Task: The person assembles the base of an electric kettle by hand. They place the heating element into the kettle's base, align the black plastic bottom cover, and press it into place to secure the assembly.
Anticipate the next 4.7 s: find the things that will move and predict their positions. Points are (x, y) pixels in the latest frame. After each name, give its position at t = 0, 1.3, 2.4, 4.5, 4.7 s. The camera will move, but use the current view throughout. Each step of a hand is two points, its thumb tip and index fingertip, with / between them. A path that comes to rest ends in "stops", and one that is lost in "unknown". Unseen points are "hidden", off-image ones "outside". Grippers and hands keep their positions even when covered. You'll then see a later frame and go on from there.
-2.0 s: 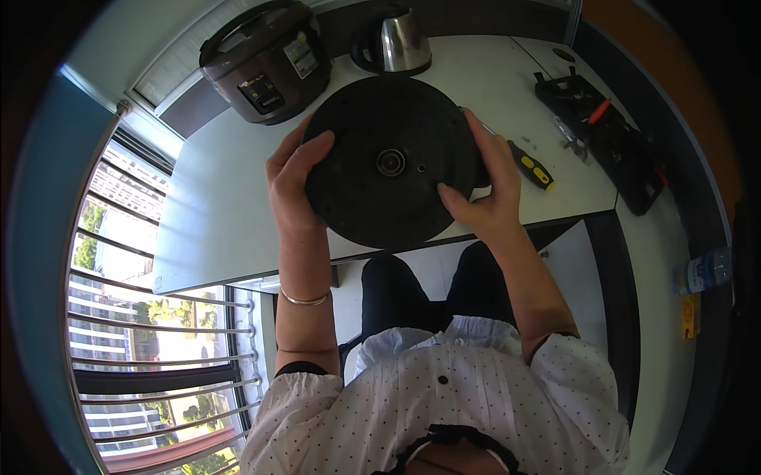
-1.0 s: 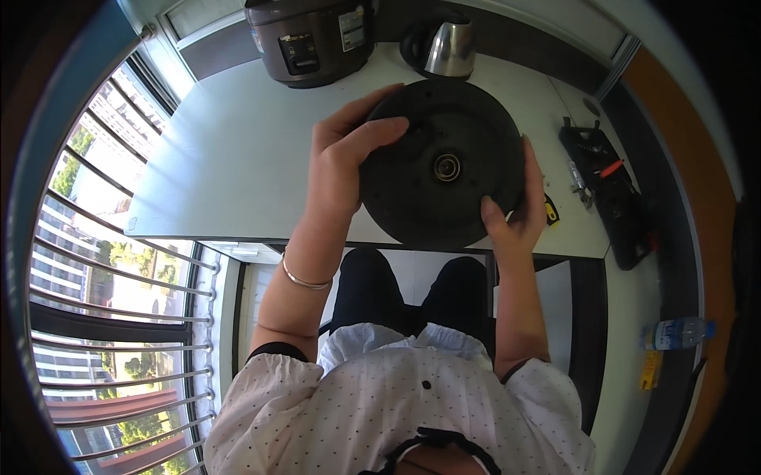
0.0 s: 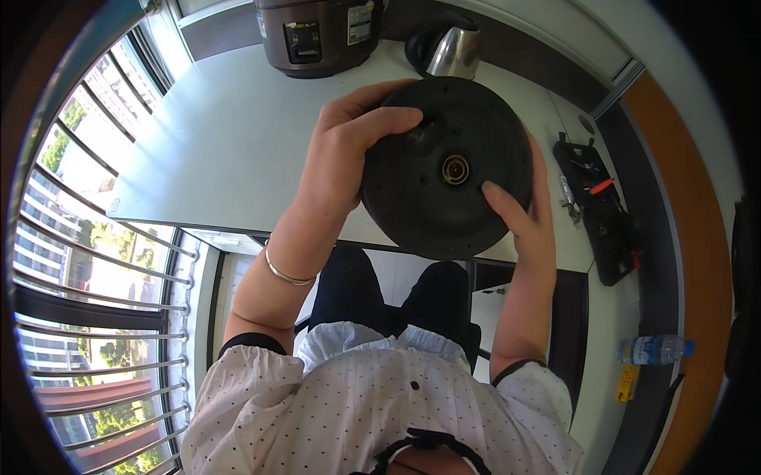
steel kettle with black bottom cover: (448, 169) (444, 173) (437, 188) (440, 197) (438, 198)
left hand: (412, 109)/(422, 91) (379, 164)/(393, 151) (378, 193)/(370, 171) (389, 205)/(372, 127) (390, 206)/(373, 129)
right hand: (485, 192)/(512, 120) (483, 194)/(497, 121) (474, 206)/(485, 124) (484, 193)/(487, 141) (511, 188)/(505, 156)

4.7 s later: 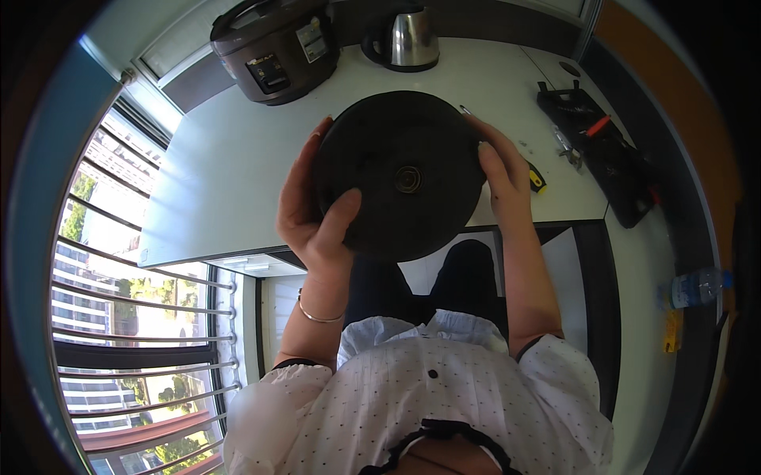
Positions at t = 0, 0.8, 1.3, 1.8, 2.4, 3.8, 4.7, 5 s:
steel kettle with black bottom cover: (402, 177) (402, 174) (402, 172) (401, 172) (399, 174) (402, 174) (403, 167) (398, 162)
right hand: (478, 147)/(467, 119) (466, 229)/(507, 155) (432, 210)/(472, 134) (443, 195)/(473, 134) (458, 184)/(470, 133) (460, 184)/(470, 137) (444, 174)/(457, 142) (439, 162)/(447, 139)

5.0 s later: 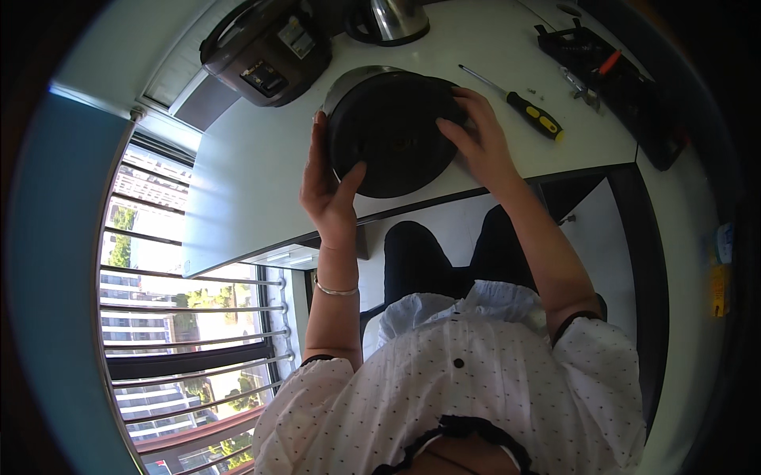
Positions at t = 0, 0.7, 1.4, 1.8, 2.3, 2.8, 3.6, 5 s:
left hand: (360, 168)/(316, 122) (359, 155)/(322, 115) (353, 141)/(322, 120) (350, 131)/(327, 107) (346, 127)/(324, 105) (345, 119)/(322, 102) (346, 113)/(322, 99) (345, 115)/(332, 94)
right hand: (437, 124)/(445, 100) (439, 115)/(444, 106) (426, 117)/(439, 110) (429, 113)/(440, 106) (424, 111)/(442, 106) (420, 97)/(440, 93) (413, 88)/(440, 93) (411, 94)/(433, 83)

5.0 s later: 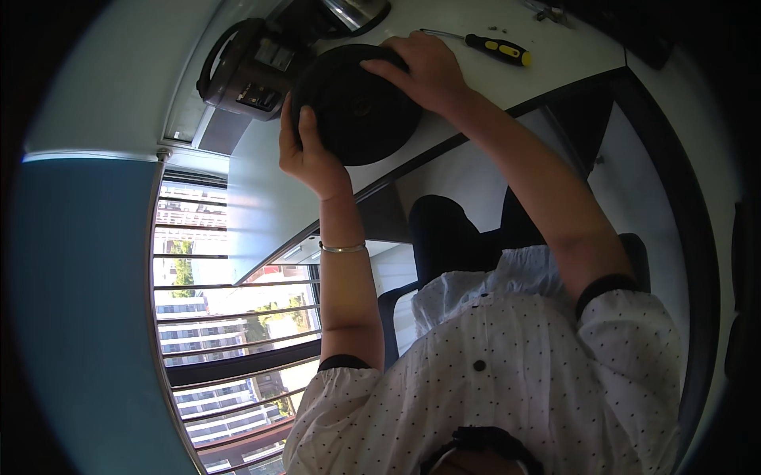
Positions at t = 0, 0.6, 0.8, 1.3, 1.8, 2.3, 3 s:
left hand: (305, 108)/(293, 95) (306, 106)/(291, 98) (306, 106)/(291, 97) (301, 106)/(291, 98) (283, 107)/(287, 100) (284, 106)/(285, 99) (296, 106)/(287, 98)
right hand: (364, 71)/(388, 54) (365, 75)/(387, 55) (366, 76)/(388, 55) (367, 74)/(385, 54) (374, 66)/(382, 61) (378, 66)/(384, 61) (378, 77)/(389, 59)

